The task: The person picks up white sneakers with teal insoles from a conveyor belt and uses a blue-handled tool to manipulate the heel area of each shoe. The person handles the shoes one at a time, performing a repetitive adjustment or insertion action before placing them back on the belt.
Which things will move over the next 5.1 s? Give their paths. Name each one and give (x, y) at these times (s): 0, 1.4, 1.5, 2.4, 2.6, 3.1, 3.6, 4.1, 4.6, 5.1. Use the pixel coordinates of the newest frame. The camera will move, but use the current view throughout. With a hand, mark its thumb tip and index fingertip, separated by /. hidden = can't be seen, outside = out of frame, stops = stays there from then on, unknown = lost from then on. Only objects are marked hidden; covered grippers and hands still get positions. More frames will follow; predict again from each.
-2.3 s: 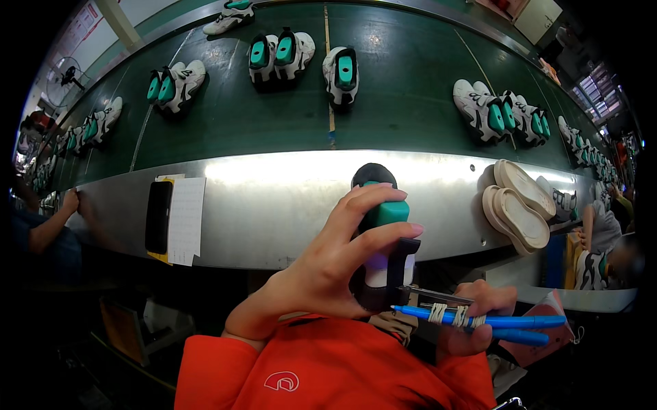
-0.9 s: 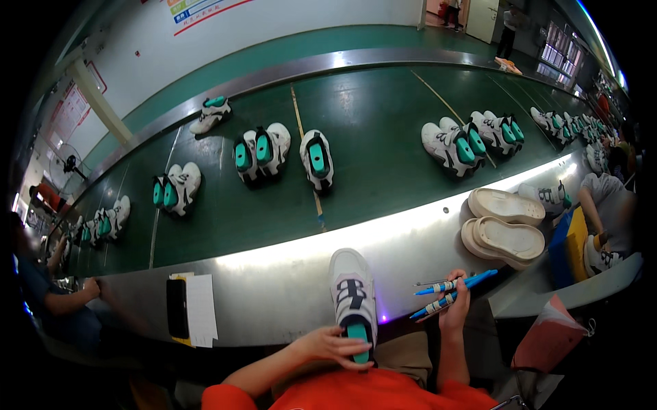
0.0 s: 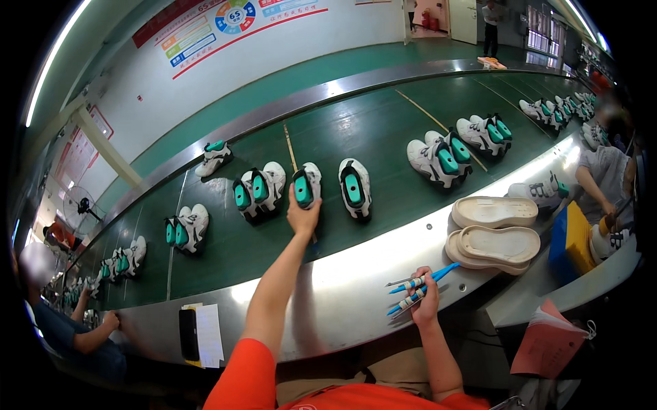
blue pen marking tool bundle: (417, 289) (417, 285) (422, 291) (383, 379) (361, 378) (401, 348) (389, 342) (368, 372) (325, 389) (295, 382)
white sneaker with teal insert: (306, 188) (302, 346) (302, 350) (307, 347) (306, 349) (307, 315) (307, 335) (257, 342) (263, 344) (253, 340)
left hand: (319, 201)/(292, 184) (325, 343)/(308, 312) (329, 344)/(314, 312) (334, 348)/(325, 318) (330, 350)/(320, 322) (304, 282)/(292, 270) (336, 378)/(340, 387) (297, 368)/(260, 324) (299, 370)/(268, 333) (290, 368)/(258, 320)
right hand: (428, 274)/(420, 277) (408, 283)/(422, 272) (416, 287)/(431, 274) (366, 393)/(419, 371) (344, 387)/(388, 370) (408, 337)/(413, 328) (404, 321)/(393, 323) (386, 367)/(383, 353) (329, 399)/(333, 377) (287, 392)/(296, 371)

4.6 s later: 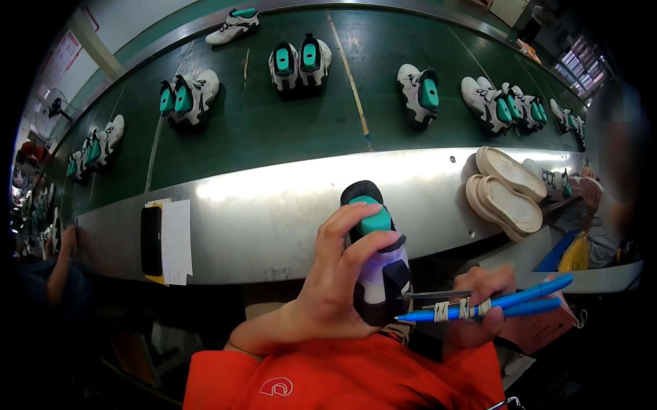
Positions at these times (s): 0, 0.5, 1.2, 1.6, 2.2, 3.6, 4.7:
blue pen marking tool bundle: (474, 309) (476, 303) (504, 247) (442, 246) (432, 236) (427, 229) (383, 314)
white sneaker with teal insert: (377, 254) (370, 248) (362, 252) (360, 224) (398, 100) stops
white sneaker with teal insert: (314, 60) (314, 60) (314, 60) (314, 60) (314, 60) (314, 60) (295, 273)
left hand: (395, 291)/(393, 236) (390, 288)/(386, 215) (383, 297)/(366, 223) (351, 275)/(367, 290) (386, 134)/(374, 98) (273, 174)/(262, 159) (323, 261)/(314, 221)
right hand: (498, 317)/(474, 293) (474, 320)/(464, 287) (536, 233)/(518, 230) (461, 236)/(451, 234) (450, 226)/(439, 226) (440, 219)/(438, 215) (370, 321)/(424, 315)

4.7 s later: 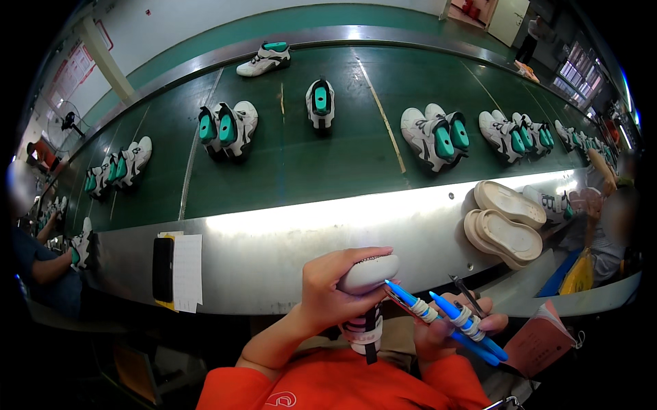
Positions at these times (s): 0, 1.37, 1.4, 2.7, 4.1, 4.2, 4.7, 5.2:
blue pen marking tool bundle: (449, 320) (430, 304) (430, 304) (414, 370) (456, 304) (436, 296) (411, 286) (395, 276)
white sneaker with teal insert: (365, 297) (336, 289) (336, 289) (327, 303) (306, 289) (311, 308) (357, 182) (363, 134)
left hand: (388, 285)/(384, 251) (332, 282)/(307, 240) (330, 312)/(303, 258) (341, 350)/(341, 286) (323, 332)/(309, 248) (322, 345)/(323, 331) (356, 237)/(372, 208) (330, 113)/(300, 95)
right hand: (442, 326)/(477, 317) (445, 290)/(436, 286) (446, 289)/(435, 286) (422, 389)/(413, 361) (487, 298)/(471, 278) (462, 282)/(449, 276) (428, 274)/(419, 272) (410, 266)/(401, 265)

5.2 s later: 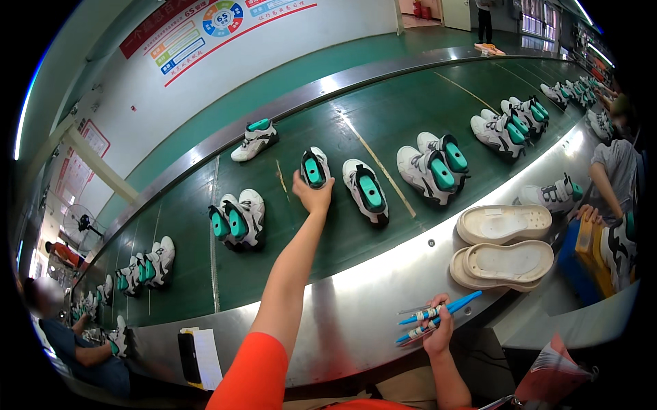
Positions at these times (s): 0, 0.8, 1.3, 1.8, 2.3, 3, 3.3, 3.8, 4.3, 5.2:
blue pen marking tool bundle: (431, 319) (426, 314) (435, 312) (432, 314) (432, 338) outside outside (411, 388) (397, 368) outside
white sneaker with teal insert: (315, 169) (304, 326) (227, 355) (329, 315) (290, 373) (292, 373) (291, 374) (305, 335) (297, 358) (265, 377)
left hand: (330, 178)/(296, 170) (332, 373)/(286, 326) outside (324, 277)/(313, 274) (325, 366)/(302, 342) (323, 371)/(301, 345) (319, 373)/(297, 347) (311, 310)/(291, 287) (313, 386)/(274, 356) (286, 409)/(254, 373)
right hand: (443, 305)/(435, 306) (439, 299)/(433, 300) (452, 294)/(442, 294) (436, 304)/(441, 296) (432, 338)/(455, 311) outside outside (402, 388)/(447, 366) (413, 352)/(403, 352) outside

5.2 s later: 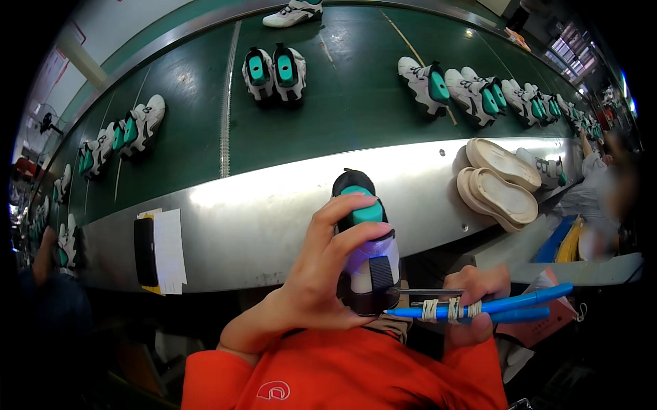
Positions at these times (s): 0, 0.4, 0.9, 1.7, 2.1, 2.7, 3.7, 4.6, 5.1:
blue pen marking tool bundle: (472, 309) (459, 313) (464, 291) (462, 274) (413, 277) (277, 199) (270, 199) (237, 176) (203, 269)
white sneaker with teal insert: (366, 244) (358, 244) (354, 225) (367, 177) (401, 86) stops
white sneaker with teal insert: (294, 13) (294, 13) (294, 13) (294, 13) (294, 13) (294, 13) (306, 14) (315, 174) (260, 238)
left hand: (383, 295)/(387, 228) (376, 296)/(376, 224) (376, 269)/(363, 171) (366, 245)/(386, 225) (372, 240)/(385, 244) (288, 215)/(294, 220) (273, 209)/(279, 207) (244, 189)/(254, 191) (220, 293)/(234, 288)
right hand: (481, 335)/(469, 296) (470, 333)/(456, 303) (430, 329)/(440, 273) (479, 266)/(471, 261) (420, 266)/(408, 259) (273, 166)/(292, 112) (326, 16)/outside (326, 202)/(356, 191) (283, 277)/(312, 238)

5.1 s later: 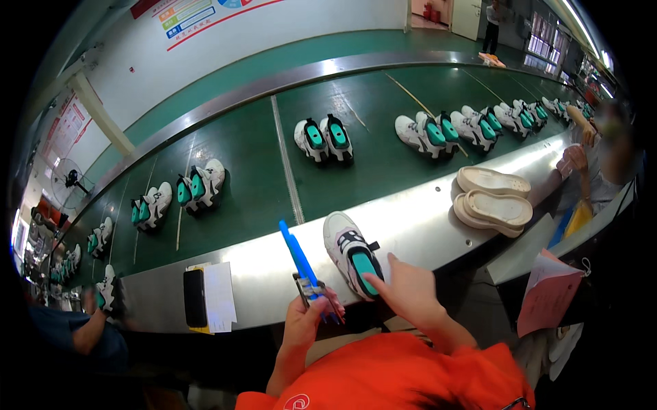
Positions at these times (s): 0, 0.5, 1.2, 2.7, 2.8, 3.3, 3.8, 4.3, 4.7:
blue pen marking tool bundle: (307, 281) (385, 298) (443, 273) (431, 274) (433, 272) (432, 265) (403, 283) (403, 286) (400, 294)
white sneaker with teal insert: (352, 254) (352, 254) (352, 254) (337, 258) (337, 258) (335, 269) (317, 269) (309, 252) (314, 252)
white sneaker with teal insert: (337, 138) (337, 138) (345, 133) (261, 177) stops
white sneaker with teal insert: (311, 140) (311, 140) (319, 132) (236, 176) stops
left hand: (324, 297)/(333, 295) (381, 325)/(384, 332) (369, 147)/(363, 140) (326, 223)/(313, 218) (331, 223)/(315, 218) (351, 257)/(339, 242) (340, 265)/(323, 243) (318, 227)/(308, 215) (334, 308)/(295, 266)
right hand: (370, 283)/(387, 251) (388, 297)/(364, 301) (439, 269)/(427, 271) (438, 260)/(430, 263) (439, 258)/(433, 258) (425, 263)/(436, 249) (394, 291)/(425, 281) (395, 282)/(411, 271) (391, 290)/(402, 283)

